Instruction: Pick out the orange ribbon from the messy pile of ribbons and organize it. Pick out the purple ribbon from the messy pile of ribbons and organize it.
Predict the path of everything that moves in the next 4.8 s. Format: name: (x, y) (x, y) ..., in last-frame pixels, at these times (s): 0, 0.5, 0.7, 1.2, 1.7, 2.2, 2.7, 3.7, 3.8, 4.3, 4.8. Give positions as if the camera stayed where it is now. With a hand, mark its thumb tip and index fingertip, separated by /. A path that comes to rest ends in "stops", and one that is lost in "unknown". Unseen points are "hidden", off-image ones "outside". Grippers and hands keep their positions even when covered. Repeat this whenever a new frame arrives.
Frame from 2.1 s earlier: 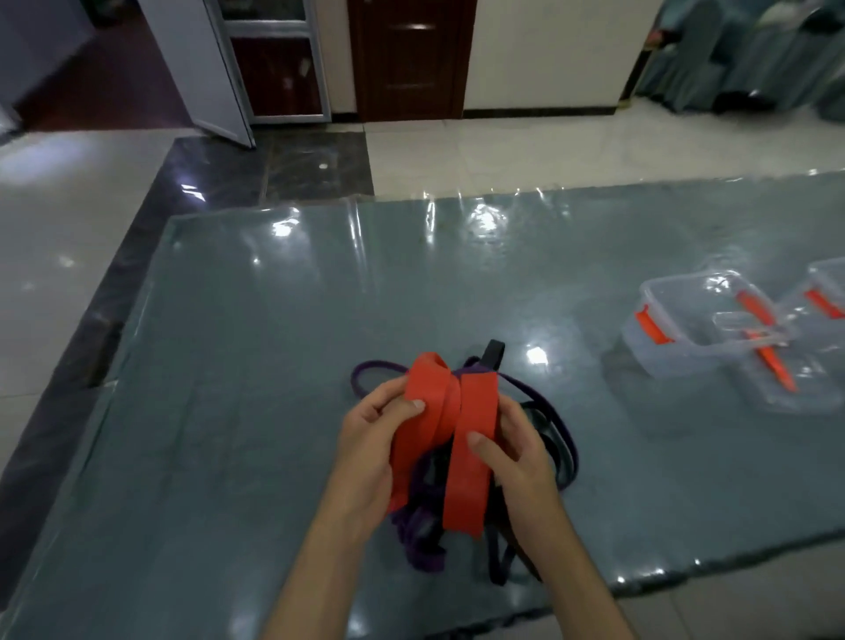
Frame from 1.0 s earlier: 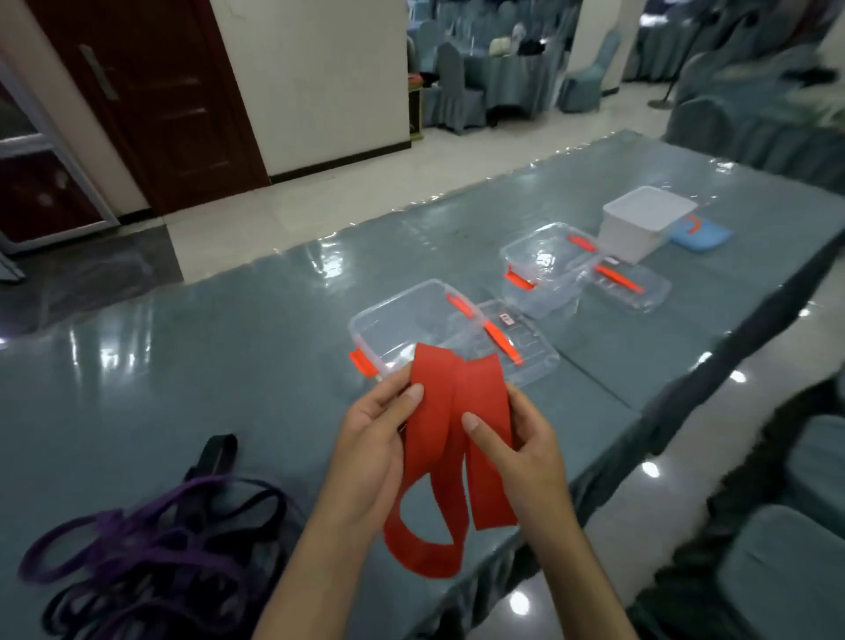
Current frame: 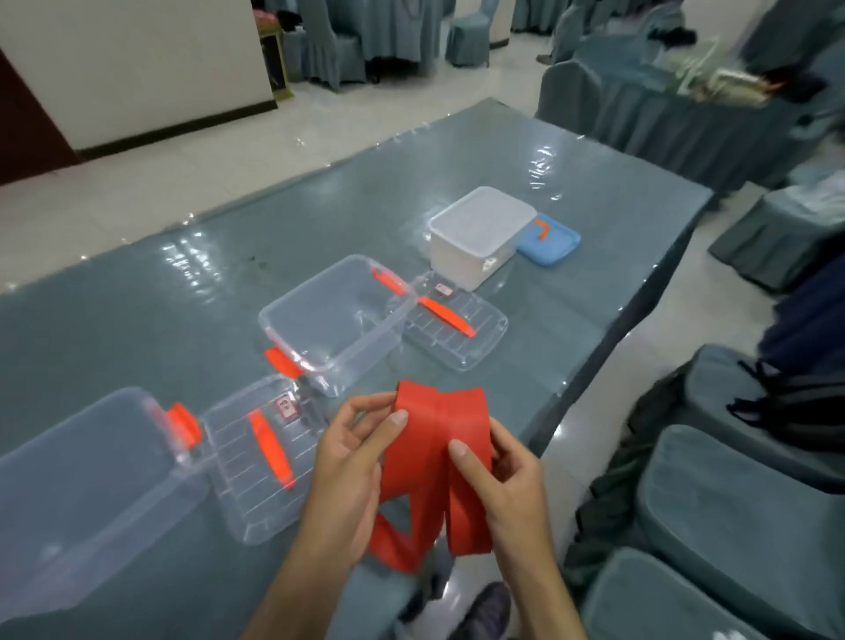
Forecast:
orange ribbon: (436, 459) (623, 320) (625, 288) (587, 230) (563, 263) (572, 254) (572, 259) hidden hidden hidden hidden
left hand: (404, 416)/(397, 400) (582, 290)/(569, 281) (582, 277)/(578, 266) (563, 243)/(559, 231) (556, 287)/(558, 279) (564, 291)/(552, 286) (550, 350)/(537, 333) outside outside outside outside
right hand: (453, 443)/(452, 421) (611, 321)/(612, 298) (615, 294)/(614, 281) (595, 249)/(590, 239) (562, 293)/(565, 286) (568, 268)/(571, 267) (545, 296)/(542, 298) (383, 603)/(368, 606) (349, 635)/(336, 638) outside outside

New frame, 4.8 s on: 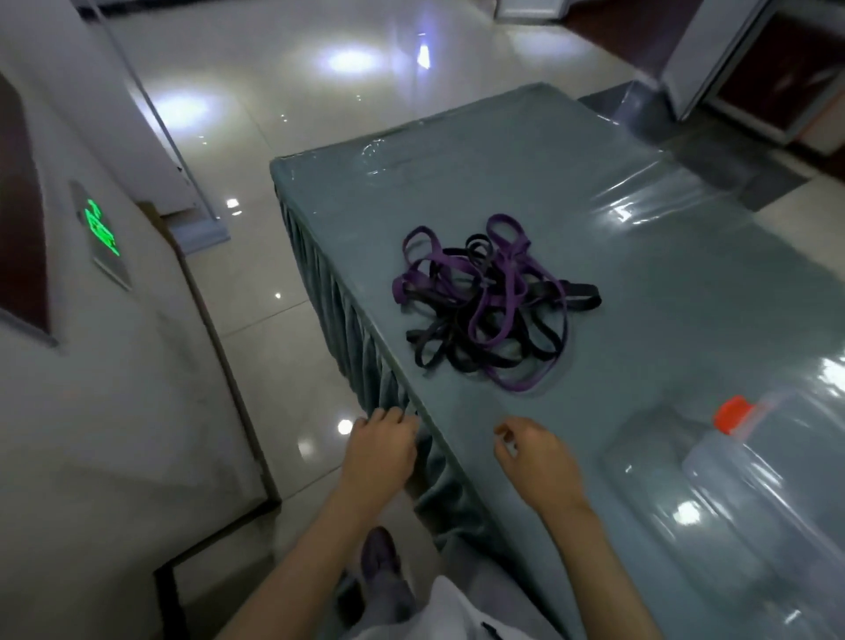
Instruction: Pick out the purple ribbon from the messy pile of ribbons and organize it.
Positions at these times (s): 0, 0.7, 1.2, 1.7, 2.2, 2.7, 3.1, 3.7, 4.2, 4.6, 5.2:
purple ribbon: (482, 280) (482, 280) (482, 280) (491, 249) (472, 214) (503, 131) (534, 87) (509, 89) (531, 164) (503, 171) (476, 191)
left hand: (405, 433)/(409, 425) (431, 295)/(436, 291) (439, 261)/(453, 257) (460, 253)/(489, 217) (472, 180)/(481, 161) (512, 58)/(517, 38) (531, 22)/(532, 1) (485, 8)/(486, 21) (478, 106)/(477, 156) (486, 144)/(515, 105) (479, 126)/(480, 121)
right hand: (501, 440)/(500, 433) (505, 319)/(514, 313) (471, 320)/(509, 314) (513, 230)/(522, 224) (467, 166)/(497, 163) (473, 192)/(509, 182) (481, 133)/(480, 127) (513, 180)/(514, 174) (547, 99)/(548, 91) (506, 113)/(503, 104) (512, 215)/(526, 211)

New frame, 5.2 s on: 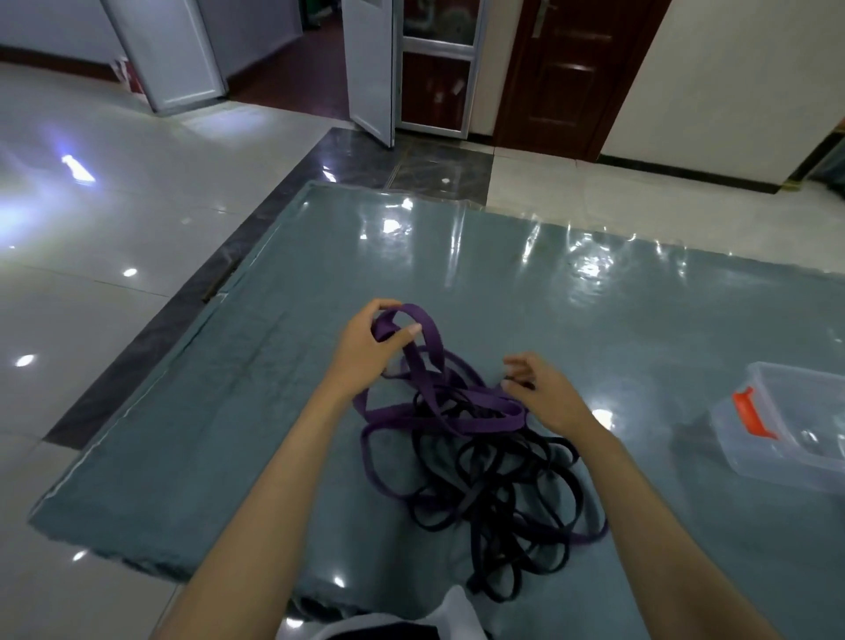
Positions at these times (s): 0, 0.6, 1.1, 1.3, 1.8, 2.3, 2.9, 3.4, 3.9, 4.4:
purple ribbon: (429, 376) (420, 384) (425, 362) (424, 356) (435, 367) (457, 344) (407, 328) (389, 288) (413, 259) (410, 299)
tangled black ribbons: (502, 491) (502, 491) (502, 491) (502, 491) (502, 491) (502, 491) (488, 473) (487, 470) (484, 476) (484, 476)
left hand: (419, 325)/(406, 314) (402, 320)/(388, 317) (434, 314)/(424, 307) (440, 315)/(432, 308) (461, 321)/(439, 293) (478, 317)/(463, 278) (418, 293)/(394, 277) (398, 230)/(377, 218) (423, 182)/(412, 191) (420, 210)/(408, 227)
right hand: (505, 387)/(506, 368) (483, 440)/(504, 413) (445, 380)/(456, 378) (448, 354)/(442, 366) (475, 363)/(450, 381) (489, 372)/(461, 383) (489, 442)/(488, 437) (467, 433)/(482, 400) (435, 367)/(436, 321) (429, 344)/(437, 331)

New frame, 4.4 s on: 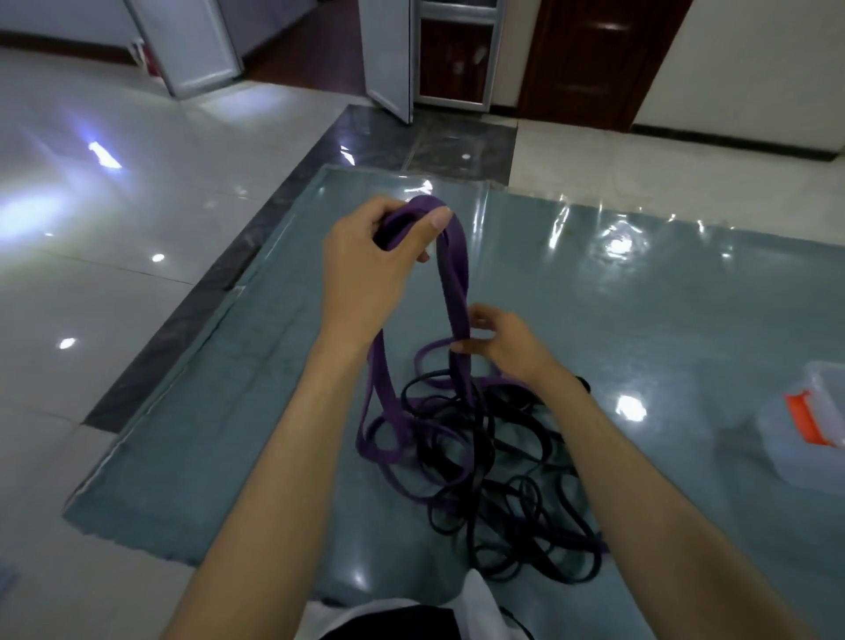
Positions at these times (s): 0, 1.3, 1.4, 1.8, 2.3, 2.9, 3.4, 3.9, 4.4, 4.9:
purple ribbon: (429, 303) (399, 306) (389, 307) (379, 319) (393, 333) (481, 345) (613, 408) (817, 545) outside (824, 594)
left hand: (441, 209)/(427, 226) (429, 284)/(422, 292) (416, 282)/(410, 290) (402, 312)/(395, 304) (418, 305)/(400, 297) (513, 272)/(506, 285) (624, 360)/(626, 388) outside outside outside
right hand: (450, 346)/(458, 332) (434, 400)/(436, 363) (452, 425)/(446, 384) (462, 415)/(461, 407) (481, 410)/(509, 369) (511, 377)/(491, 357) (651, 453)/(677, 421) outside outside outside

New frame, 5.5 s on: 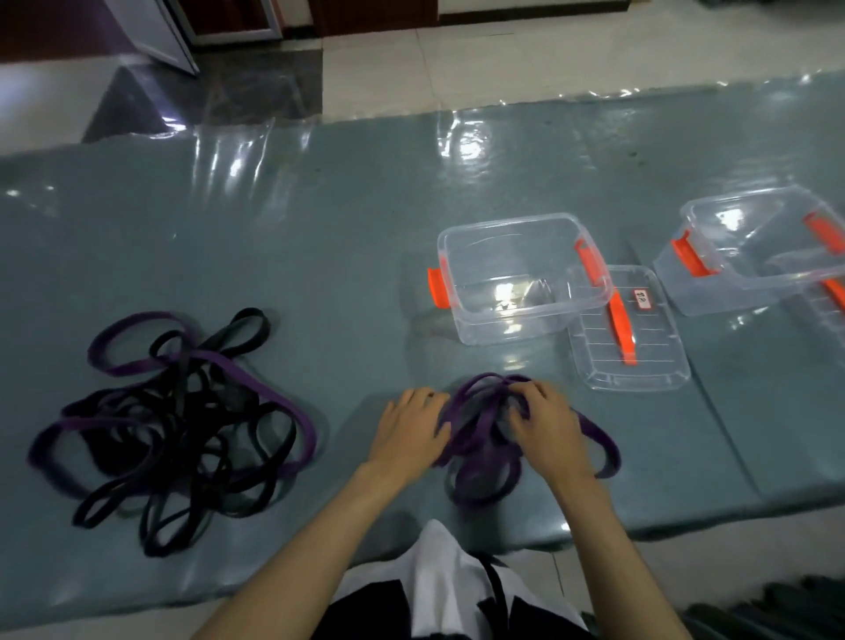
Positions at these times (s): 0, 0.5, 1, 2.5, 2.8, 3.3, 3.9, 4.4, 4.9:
purple ribbon: (158, 389) (158, 389) (158, 389) (161, 408) (187, 415) (182, 411) (186, 406) (192, 401) (190, 394)
tangled black ribbons: (182, 435) (182, 435) (183, 436) (170, 420) (170, 426) (160, 443) (184, 438) (193, 426) (193, 426)
left hand: (448, 421)/(445, 393) (260, 462)/(261, 451) (173, 539)/(176, 451) (172, 434)/(186, 407) (139, 449)/(151, 405) (97, 448)/(103, 429) (133, 472)/(160, 457) (18, 431)/(8, 426) (39, 403)/(32, 396)
right hand: (516, 411)/(513, 390) (340, 450)/(338, 440) (259, 473)/(292, 430) (182, 489)/(214, 465) (219, 434)/(230, 424) (174, 420)/(201, 398) (177, 424)/(184, 406) (171, 420)/(176, 405) (174, 417)/(159, 404)

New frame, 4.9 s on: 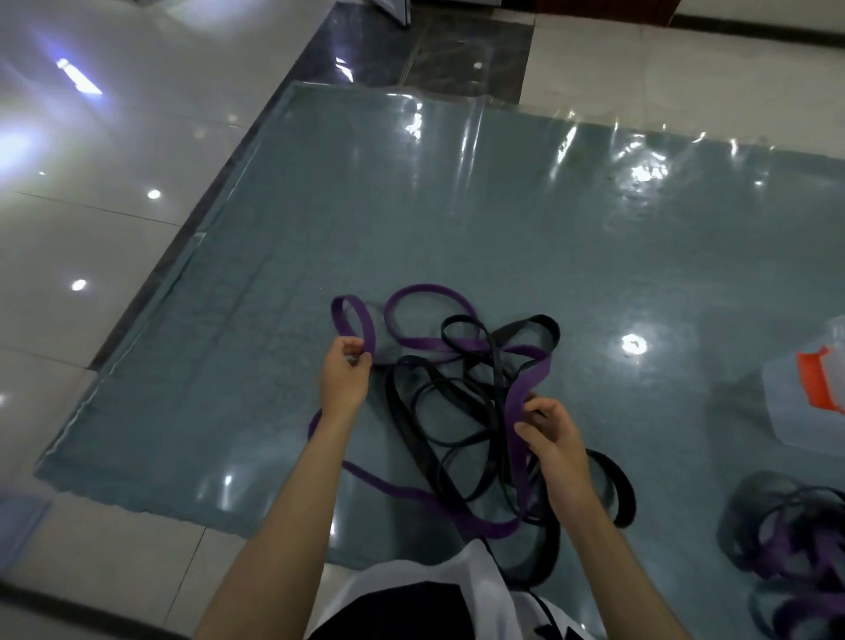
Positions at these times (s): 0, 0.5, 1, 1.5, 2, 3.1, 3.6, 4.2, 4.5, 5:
purple ribbon: (799, 554) (799, 554) (799, 554) (799, 554) (799, 554) (799, 554) (799, 554) (799, 554) (799, 554) outside
purple ribbon: (442, 376) (442, 364) (436, 363) (435, 337) (457, 332) (768, 463) outside outside outside outside
left hand: (365, 355)/(361, 347) (396, 363)/(406, 335) (382, 352)/(388, 343) (386, 278)/(386, 274) (410, 303)/(415, 293) outside outside outside outside outside
right hand: (515, 428)/(520, 414) (517, 414)/(523, 397) (513, 413)/(518, 397) (535, 404)/(528, 392) (557, 382)/(561, 367) outside outside outside outside outside

